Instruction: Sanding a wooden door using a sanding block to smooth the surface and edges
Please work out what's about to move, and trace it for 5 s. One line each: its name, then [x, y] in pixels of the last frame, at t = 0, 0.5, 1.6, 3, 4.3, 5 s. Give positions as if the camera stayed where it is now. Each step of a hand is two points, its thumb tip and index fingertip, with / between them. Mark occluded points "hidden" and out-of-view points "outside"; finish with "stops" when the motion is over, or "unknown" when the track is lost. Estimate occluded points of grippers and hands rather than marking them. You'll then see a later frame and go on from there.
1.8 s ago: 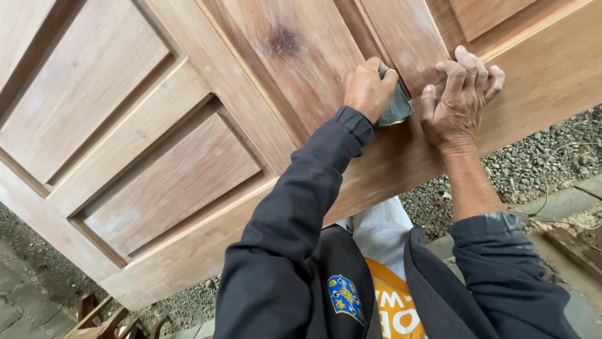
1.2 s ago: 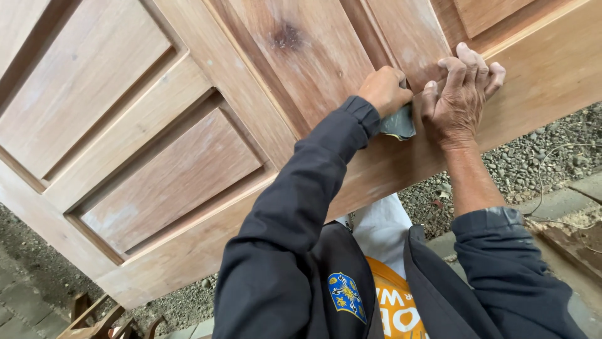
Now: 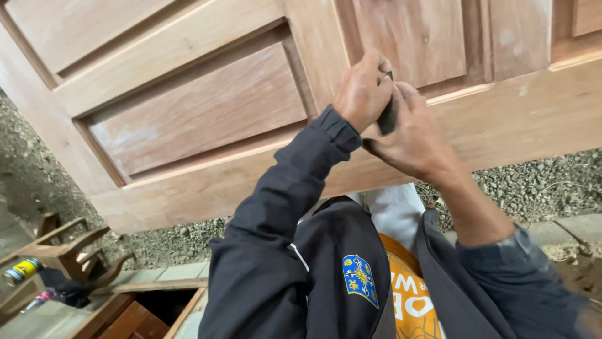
dark green sanding block: [387, 111] [371, 98] [369, 100] [376, 105] [370, 101] [369, 104]
left hand: [382, 77]/[382, 78] [278, 92]/[258, 77] [276, 92]/[255, 78] [276, 97]/[251, 80] stops
right hand: [377, 129]/[393, 80] [369, 103]/[366, 94] [358, 105]/[363, 107] [365, 118]/[374, 116] [359, 112]/[368, 112] [364, 120]/[370, 116]

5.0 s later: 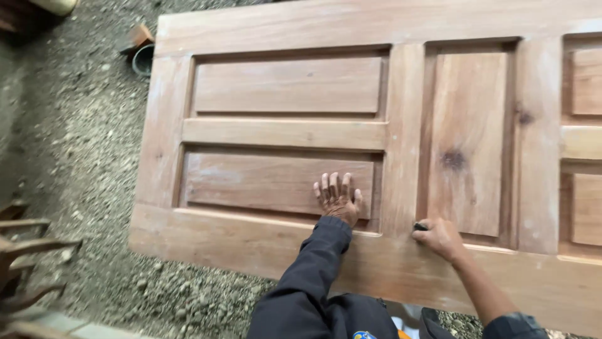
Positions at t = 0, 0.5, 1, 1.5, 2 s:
dark green sanding block: [420, 227] [413, 227] [447, 228] [417, 226] [416, 227]
right hand: [413, 237]/[417, 236] [412, 236]/[417, 238] [435, 229]/[441, 232] [419, 227]/[427, 234] [419, 232]/[428, 231]

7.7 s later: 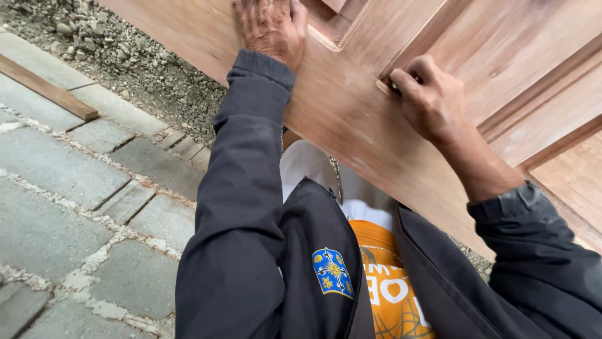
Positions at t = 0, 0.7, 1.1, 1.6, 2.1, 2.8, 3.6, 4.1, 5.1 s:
dark green sanding block: [404, 83] [424, 110] [435, 111] [412, 93] [404, 70] [404, 71] [504, 114] [442, 112] [406, 146]
left hand: [289, 1]/outside outside [294, 2]/outside [291, 0]/outside [290, 1]/outside [293, 5]/outside [299, 1]/outside [302, 1]/outside [425, 144]/[438, 136]
right hand: [396, 73]/[395, 76] [419, 104]/[414, 105] [425, 110]/[430, 101] [404, 92]/[410, 89] [397, 65]/[408, 74] [399, 67]/[404, 76] [505, 97]/[512, 108] [439, 110]/[446, 105] [392, 157]/[412, 132]

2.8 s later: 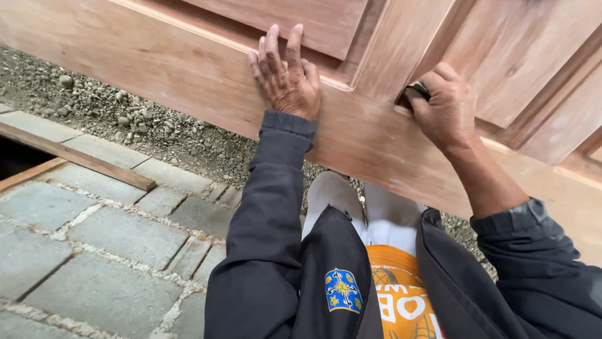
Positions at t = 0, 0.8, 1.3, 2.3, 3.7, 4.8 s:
dark green sanding block: [418, 91] [535, 108] [468, 119] [439, 161] [509, 133] hidden
left hand: [304, 64]/[298, 28] [308, 60]/[300, 27] [311, 61]/[302, 31] [457, 155]/[469, 145] [515, 133]/[514, 131] [514, 125]/[496, 129]
right hand: [412, 89]/[419, 96] [530, 92]/[542, 100] [464, 118]/[470, 112] [427, 174]/[442, 145] [559, 178]/[581, 169] [551, 176]/[579, 168]

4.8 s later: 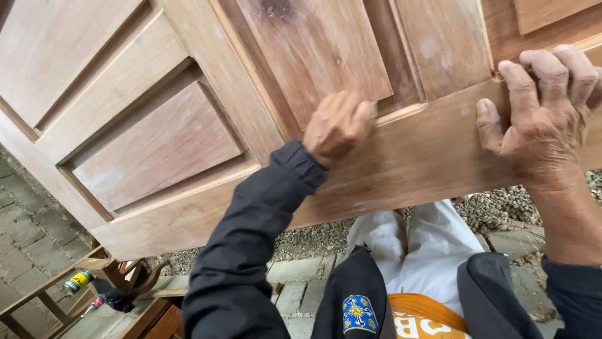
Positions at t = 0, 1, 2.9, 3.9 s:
dark green sanding block: hidden [334, 127] [344, 129] [374, 117]
left hand: [369, 104]/[361, 118] [332, 118]/[323, 133] [339, 116]/[339, 128] [374, 109]/[367, 113]
right hand: [484, 99]/[507, 66] [486, 100]/[505, 67] [491, 103]/[503, 65] [484, 101]/[490, 72]

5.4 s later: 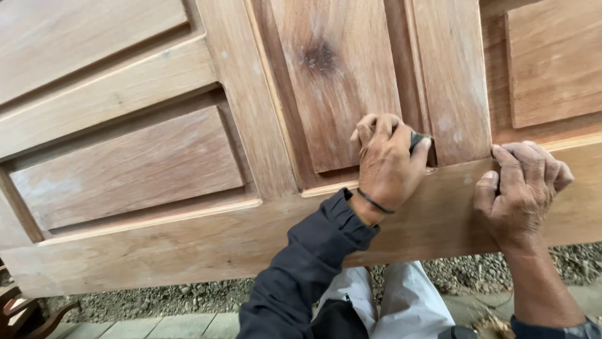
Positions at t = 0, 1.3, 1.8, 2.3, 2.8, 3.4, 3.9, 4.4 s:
dark green sanding block: [416, 141] [409, 46] outside outside [320, 29] [298, 67] [294, 43] outside
left hand: [426, 142]/[407, 145] [412, 43]/[413, 37] outside outside [319, 26]/[319, 10] [331, 67]/[306, 37] [316, 48]/[306, 22] outside
right hand: [493, 173]/[495, 148] [497, 167]/[499, 140] [501, 162]/[506, 139] [502, 162]/[506, 139] [497, 163]/[498, 139] [471, 125]/[488, 104] [439, 35]/outside [436, 31]/outside

